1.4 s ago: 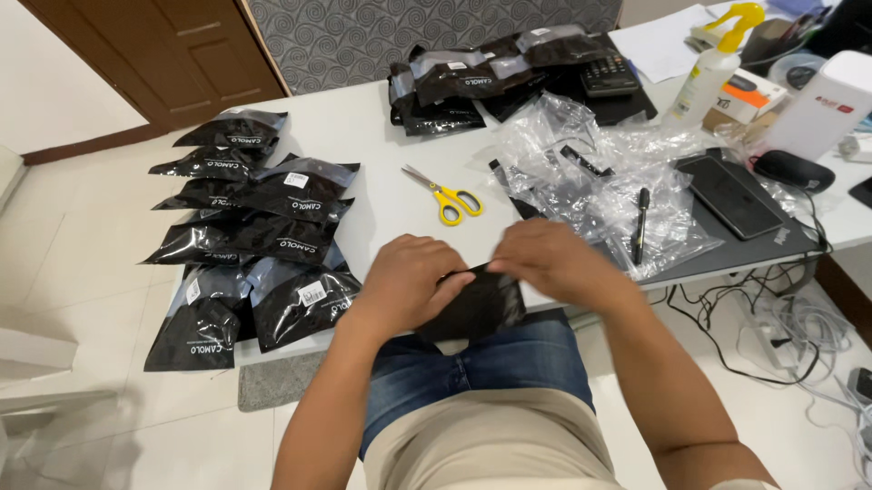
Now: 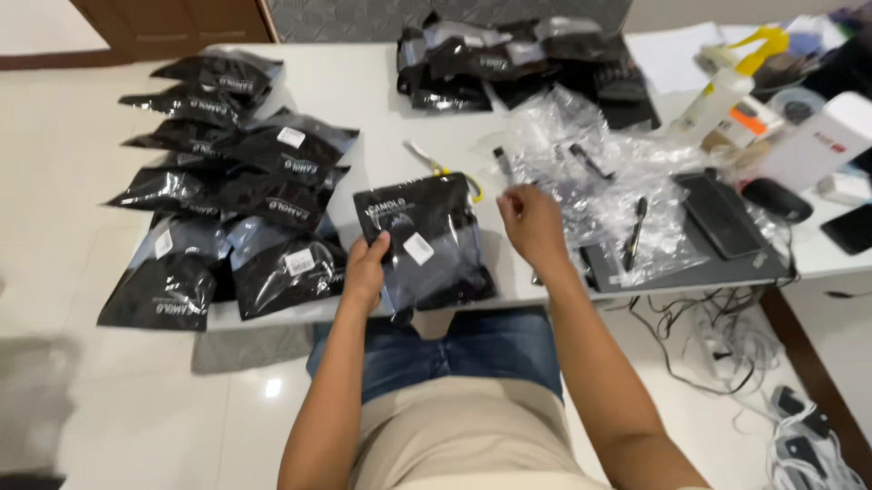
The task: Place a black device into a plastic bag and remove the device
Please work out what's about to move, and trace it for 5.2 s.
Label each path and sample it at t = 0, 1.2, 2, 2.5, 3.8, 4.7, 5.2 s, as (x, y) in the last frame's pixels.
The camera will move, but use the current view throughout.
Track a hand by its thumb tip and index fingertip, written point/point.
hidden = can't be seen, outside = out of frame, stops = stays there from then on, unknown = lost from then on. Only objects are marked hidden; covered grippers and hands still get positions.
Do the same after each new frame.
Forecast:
black CAMOLO plastic pouch: (424, 246) (444, 251) stops
black pen: (635, 233) (492, 306) (495, 237) (499, 255) (489, 274) (501, 271) (490, 273)
left hand: (387, 232)/(396, 233) (441, 284)/(435, 261) (418, 239)/(384, 248) (466, 262)/(423, 239) (435, 272)/(421, 238) stops
right hand: (502, 198)/(506, 197) (492, 308)/(492, 297) (465, 232)/(463, 217) (471, 245)/(461, 235) (449, 259)/(448, 257) (458, 259)/(456, 255) (447, 263)/(447, 260)

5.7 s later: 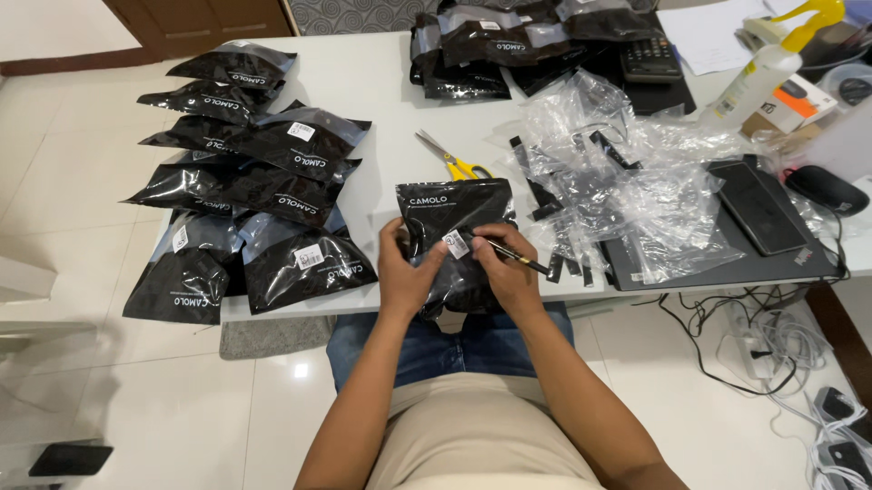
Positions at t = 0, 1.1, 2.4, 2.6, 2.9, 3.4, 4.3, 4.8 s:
black CAMOLO plastic pouch: (456, 245) (455, 240) (381, 88) (319, 79) (302, 93) (311, 92) stops
black pen: (514, 255) (487, 278) (565, 261) (561, 263) (551, 266) (517, 266) (469, 238) (457, 228)
left hand: (444, 245)/(402, 219) (450, 275)/(435, 217) (339, 84)/(339, 83) (307, 74)/(310, 78) (288, 90)/(294, 96) (349, 160)/(353, 152) (462, 246)/(463, 248) (433, 230)/(433, 223)
right hand: (477, 239)/(475, 232) (449, 278)/(456, 273) (539, 266)/(552, 241) (533, 268)/(547, 242) (521, 274)/(536, 245) (496, 277)/(499, 257) (492, 221)/(486, 221) (482, 231)/(485, 222)

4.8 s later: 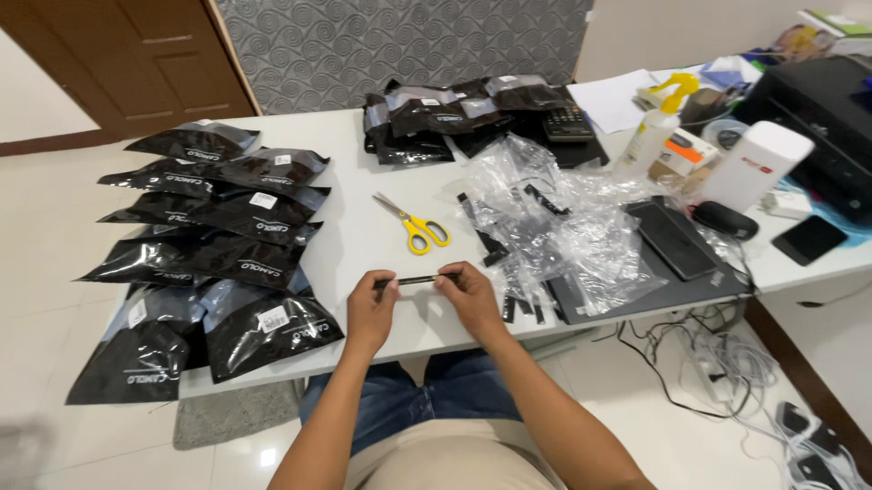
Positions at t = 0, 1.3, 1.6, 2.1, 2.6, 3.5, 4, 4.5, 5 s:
black pen: (416, 279) (482, 268) stops
black CAMOLO plastic pouch: (426, 110) (408, 91) (413, 94) (415, 91) (413, 163) (391, 246) (428, 283) (432, 280) (418, 292)
left hand: (392, 283)/(393, 276) (487, 269)/(489, 256) (472, 245)/(472, 238) (456, 224)/(456, 219) (381, 210)/(438, 199) (363, 250)/(349, 248) (395, 291)/(369, 280) (369, 307)/(368, 297) (458, 320)/(441, 280)
right hand: (438, 279)/(440, 271) (439, 145)/(437, 120) (430, 125)/(427, 106) (442, 114)/(425, 89) (449, 130)/(443, 109) (512, 261)/(474, 246) (475, 273)/(473, 267) (475, 271)/(472, 268) (451, 280)/(456, 284)

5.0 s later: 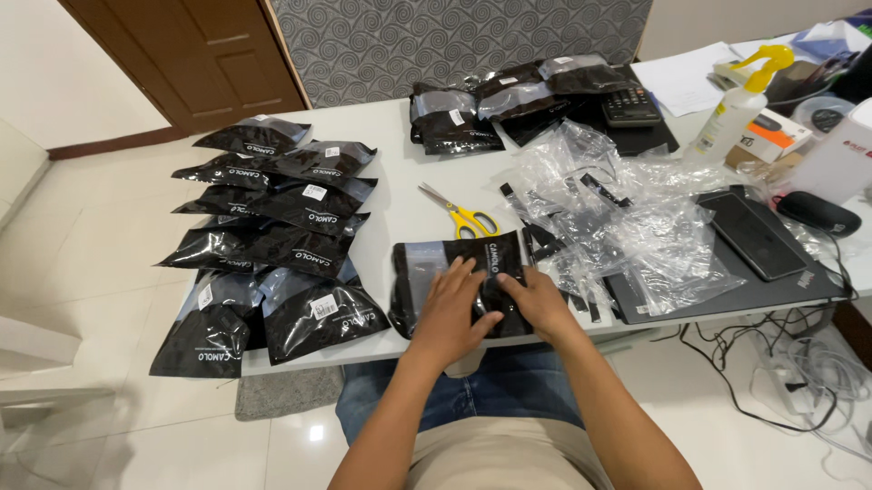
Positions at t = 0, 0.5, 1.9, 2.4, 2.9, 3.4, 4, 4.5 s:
black CAMOLO plastic pouch: (461, 286) (453, 285) (446, 287) stops
yellow-handled scissors: (459, 215) (451, 211) (548, 377) (554, 388) (534, 365) stops
left hand: (501, 315)/(484, 273) (506, 316)/(481, 279) (511, 326)/(497, 295) (502, 326)/(496, 304) (501, 330)/(496, 308) (500, 329)/(494, 309) (497, 319)/(499, 323) (500, 321)/(500, 326)
right hand: (495, 274)/(499, 277) (464, 231)/(458, 204) (549, 405)/(541, 368) (552, 416)/(545, 377) (532, 390)/(529, 352) (531, 390)/(527, 353) (526, 392)/(523, 352) (524, 386)/(523, 349)

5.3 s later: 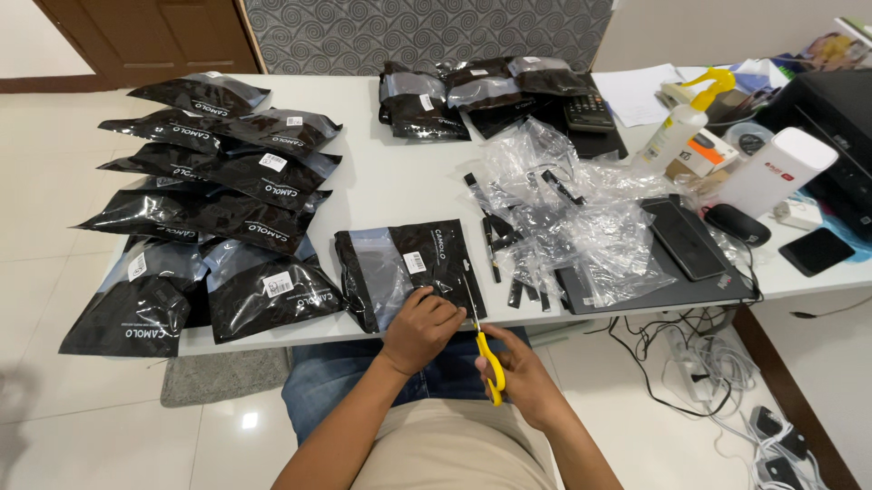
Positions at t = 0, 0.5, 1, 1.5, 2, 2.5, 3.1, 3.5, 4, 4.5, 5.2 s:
yellow-handled scissors: (482, 342) (482, 337) (480, 327) (478, 318) (479, 311) (477, 300) (473, 293) (476, 282) (471, 273) (469, 265) (413, 201)
left hand: (461, 311)/(460, 315) (462, 314)/(462, 318) (463, 316)/(463, 319) (463, 318)/(464, 320) (467, 322)/(463, 327) (467, 323)/(461, 330) (467, 321)/(463, 328) (470, 320)/(464, 330) (470, 319)/(463, 329) (468, 324)/(465, 333) (448, 335)/(453, 322)
right hand: (477, 358)/(478, 327) (476, 350)/(477, 321) (472, 339)/(475, 312) (468, 327)/(473, 306) (469, 317)/(474, 298) (467, 309)/(472, 291) (467, 300)/(473, 283) (473, 286)/(477, 275) (465, 282)/(473, 269) (460, 273)/(472, 257) (427, 212)/(419, 200)

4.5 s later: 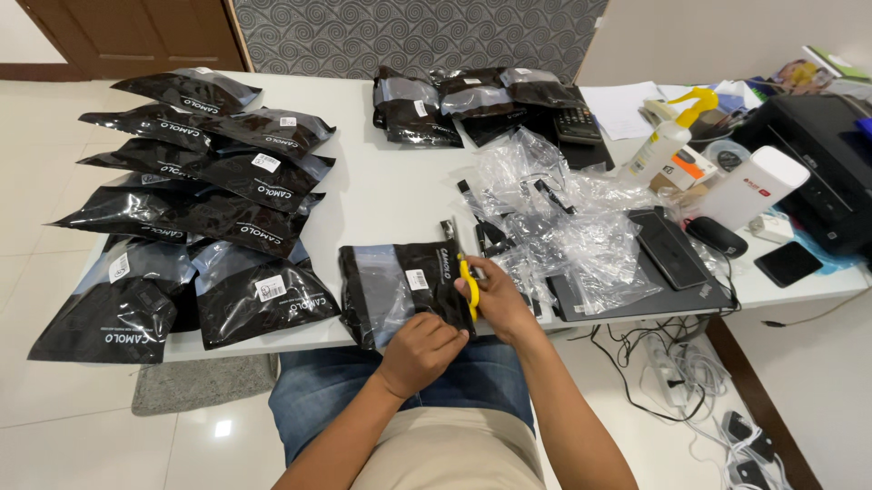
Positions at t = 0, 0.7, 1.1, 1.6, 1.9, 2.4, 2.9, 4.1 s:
black CAMOLO plastic pouch: (405, 293) (409, 270) (398, 266) (402, 268) (401, 267) (425, 267) (427, 272) (427, 276)
yellow-handled scissors: (465, 271) (407, 207) stops
thin black plastic strip: (448, 233) (457, 234) (461, 235) (559, 194) (565, 206) stops
left hand: (467, 330)/(463, 340) (444, 341)/(449, 328) (437, 331)/(435, 323) (421, 330)/(419, 320) (439, 310)/(433, 299) (444, 298)/(445, 301) (457, 316)/(457, 314) (455, 320)/(452, 312)
right hand: (456, 279)/(467, 263) (422, 218)/(414, 205) (461, 248)/(464, 236) (533, 224)/(533, 229) (496, 246)/(498, 255) (452, 298)/(451, 278) (460, 304)/(453, 289) (462, 315)/(449, 290)

